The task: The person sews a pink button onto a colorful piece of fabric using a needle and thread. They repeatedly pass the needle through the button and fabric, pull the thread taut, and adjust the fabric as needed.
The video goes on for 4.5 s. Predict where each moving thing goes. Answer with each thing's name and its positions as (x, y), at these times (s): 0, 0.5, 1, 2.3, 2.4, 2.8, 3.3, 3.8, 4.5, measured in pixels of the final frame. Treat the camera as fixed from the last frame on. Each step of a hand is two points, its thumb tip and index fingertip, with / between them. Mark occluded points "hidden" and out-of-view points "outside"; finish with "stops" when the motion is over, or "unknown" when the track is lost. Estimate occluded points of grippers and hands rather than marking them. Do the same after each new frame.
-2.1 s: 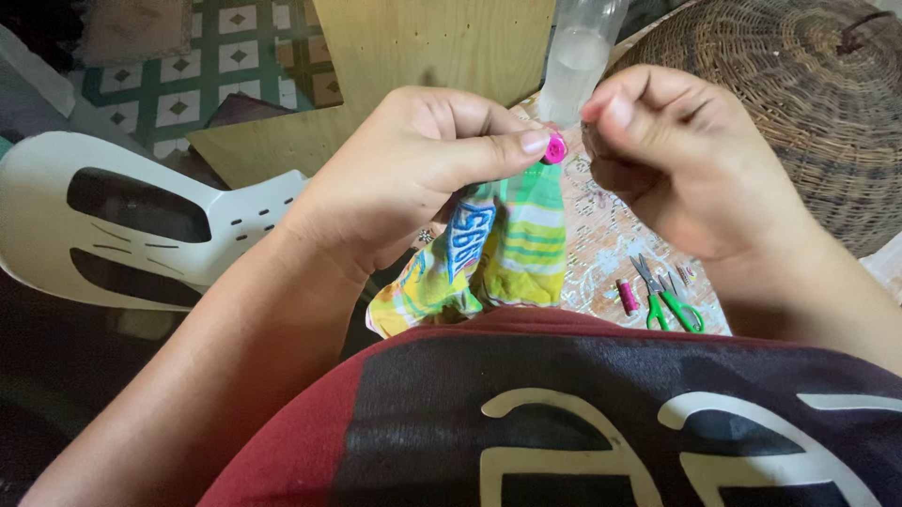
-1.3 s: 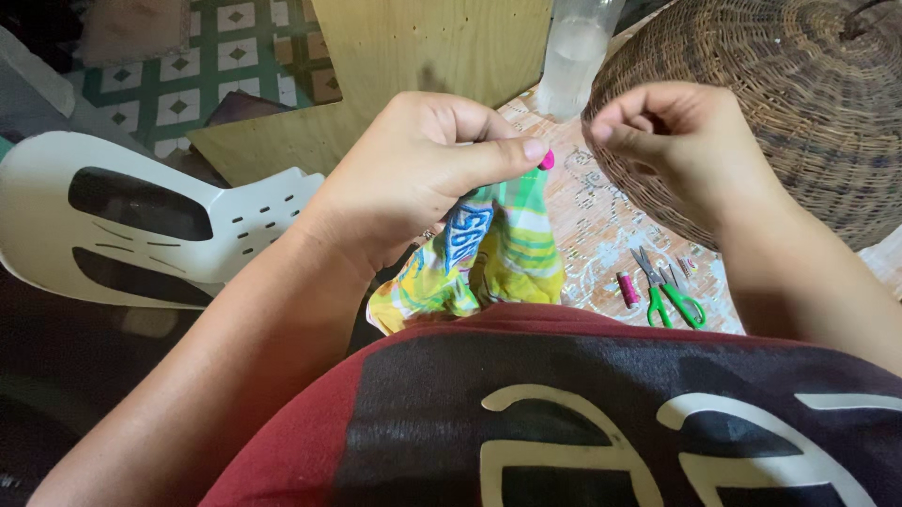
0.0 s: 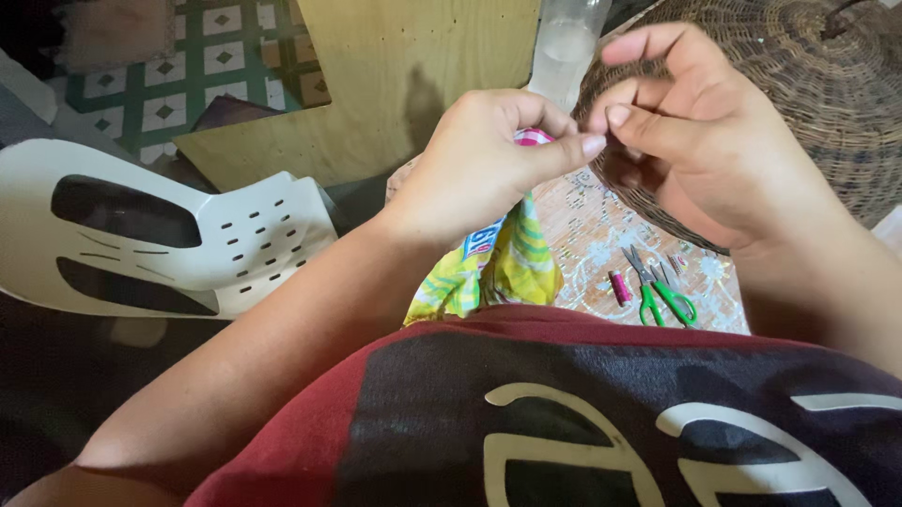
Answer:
colorful plaid fabric: (496, 253) (499, 255) (472, 246) (474, 252) (471, 250) (468, 249) (468, 253) (457, 235) (456, 236)
pink button: hidden hidden hidden (524, 174) (517, 168) (515, 162) (514, 173) (498, 142) (494, 134)
needle with pink thread: (607, 135) (604, 143) (605, 120) (574, 137) (571, 135) (560, 151) (543, 156) (555, 155) (546, 154)
left hand: (595, 147)/(574, 153) (604, 159)/(591, 153) (546, 128)/(545, 131) (543, 149)/(542, 166) (533, 141)/(537, 159) (528, 134)/(530, 154) (533, 150)/(538, 167) (511, 115)/(525, 122) (505, 94)/(511, 113)
right hand: (616, 117)/(611, 53) (612, 125)/(638, 39) (669, 107)/(683, 55) (629, 154)/(618, 106) (641, 176)/(623, 145) (626, 231)/(613, 218) (553, 173)/(537, 161) (602, 211)/(594, 212) (618, 250)/(604, 247)

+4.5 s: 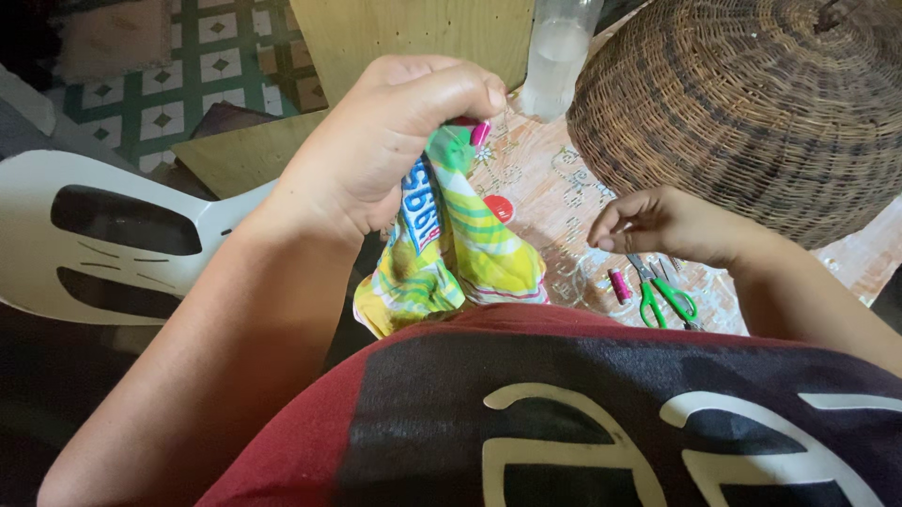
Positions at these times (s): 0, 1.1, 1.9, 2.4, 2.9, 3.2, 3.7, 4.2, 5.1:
colorful plaid fabric: (445, 237) (445, 229) (449, 251) (453, 254) (502, 211) (536, 250) (546, 247) (526, 263) (509, 256)
pink button: (481, 134) (490, 121) (497, 167) (539, 122) (578, 79) hidden hidden hidden hidden
needle with pink thread: (536, 152) (516, 104) (544, 135) (551, 151) (673, 46) (712, 41) (651, 86) (677, 71) (640, 80)
left hand: (490, 93)/(497, 112) (497, 71)/(510, 90) (536, 143)/(540, 155) (543, 165)/(526, 162) (601, 12)/(605, 26) (605, 145)/(629, 133) (606, 168)/(624, 104) (563, 203)/(563, 189) (636, 100)/(621, 72)
right hand: (611, 247)/(597, 244) (543, 232)/(525, 197) (548, 174)/(527, 150) (569, 155)/(565, 161) (720, 45)/(723, 61) (757, 22)/(757, 38) (672, 78)/(671, 82) (704, 63)/(702, 73) (640, 86)/(632, 89)

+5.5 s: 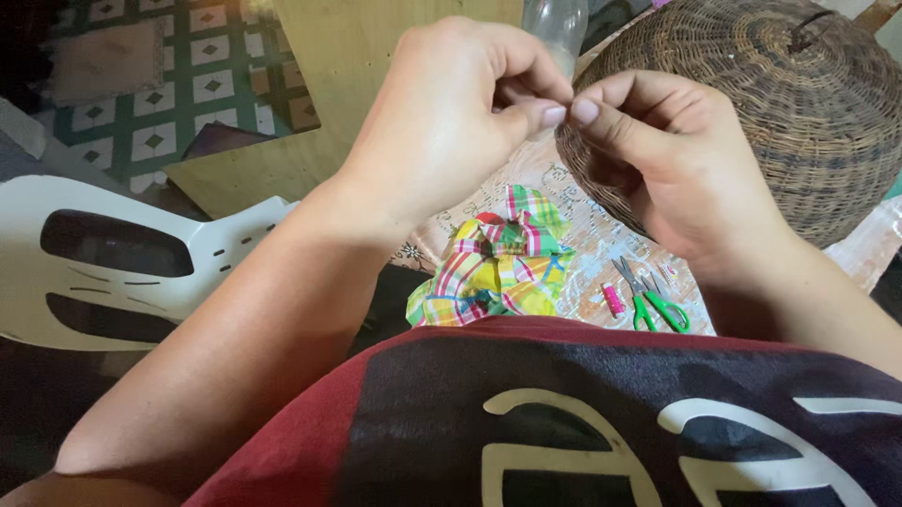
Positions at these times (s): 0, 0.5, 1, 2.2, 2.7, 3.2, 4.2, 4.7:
needle with pink thread: (569, 107) (552, 107) (548, 106) (548, 63) (560, 65) (559, 79) (559, 64) (552, 83)
left hand: (554, 113)/(557, 92) (536, 71)/(529, 70) (512, 39)/(506, 52) (535, 8)/(524, 18) (556, 16)/(554, 20) (536, 37)/(537, 27) (530, 59)/(525, 69) (521, 24)/(509, 49)
right hand: (590, 110)/(585, 116) (571, 153)/(564, 157) (597, 207)/(589, 211) (594, 67)/(599, 49) (571, 59)/(579, 52) (584, 90)/(585, 87) (631, 63)/(642, 64) (639, 112)/(622, 110)

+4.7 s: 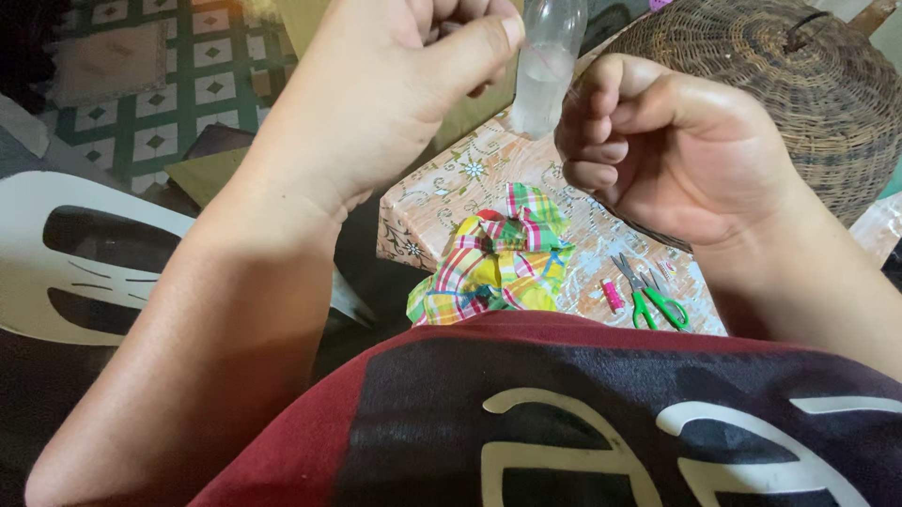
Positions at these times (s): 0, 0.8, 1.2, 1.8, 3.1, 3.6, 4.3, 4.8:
needle with pink thread: (550, 85) (528, 78) (509, 90) (462, 78) (476, 141) (449, 170) (446, 192) (453, 194)
left hand: (518, 27)/(507, 51) (485, 17)/(493, 24) (495, 11)/(498, 25) (364, 16)/(382, 38) unknown
right hand: (637, 114)/(620, 111) (588, 104)/(569, 94) (537, 111)/(521, 104) (536, 98)/(525, 117) (524, 150)/(523, 148) (476, 197)/(473, 190) (483, 232)/(481, 224) (492, 255)/(489, 247)

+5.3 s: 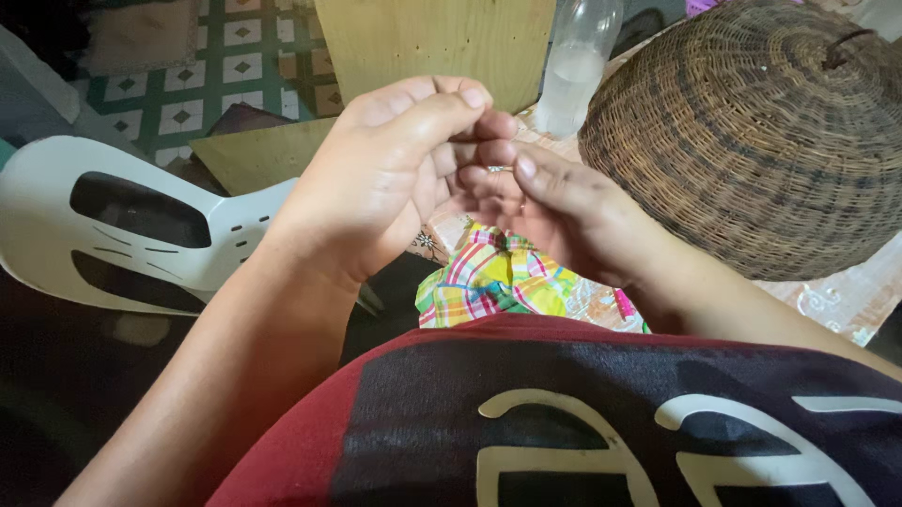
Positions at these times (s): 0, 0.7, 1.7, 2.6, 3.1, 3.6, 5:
needle with pink thread: (499, 138) (455, 139) (531, 143) (551, 141) (559, 129) (560, 107) (552, 120)
left hand: (466, 93)/(479, 103) (385, 97)/(393, 107) (547, 169)/(543, 141) (533, 145)/(528, 144) (552, 146)/(547, 144) (536, 110)/(533, 118) (535, 114)/(529, 131)
right hand: (521, 171)/(487, 166) (592, 152)/(587, 162) (557, 154)/(556, 160) (572, 143)/(568, 133) (571, 144)/(570, 131) (599, 143)/(589, 102) (583, 127)/(589, 117)

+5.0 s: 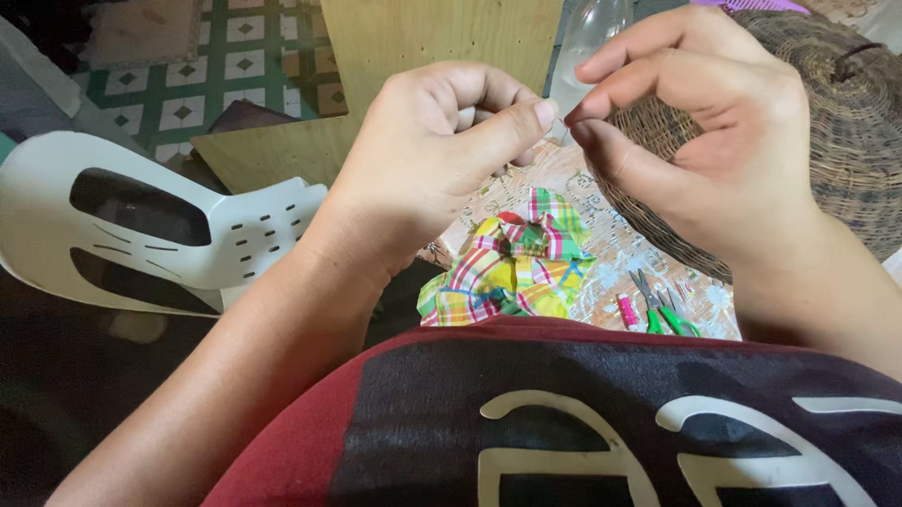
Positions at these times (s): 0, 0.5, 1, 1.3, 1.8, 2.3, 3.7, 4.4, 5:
needle with pink thread: (562, 123) (565, 122) (563, 106) (557, 99) (546, 113) (556, 144) (543, 137) (520, 136) (521, 131)
left hand: (546, 116)/(539, 132) (544, 109)/(541, 126) (530, 85)/(534, 108) (526, 87)/(526, 110) (532, 94)/(531, 117) (547, 152)/(534, 162) (519, 136)/(504, 147) (490, 134)/(482, 143) (470, 139)/(465, 147)
right hand: (594, 130)/(600, 120) (587, 131)/(596, 118) (590, 142)/(600, 133) (608, 112)/(593, 90) (582, 127)/(565, 118) (580, 110)/(564, 114) (560, 176)/(551, 153) (555, 199)/(537, 162) (577, 122)/(570, 125)

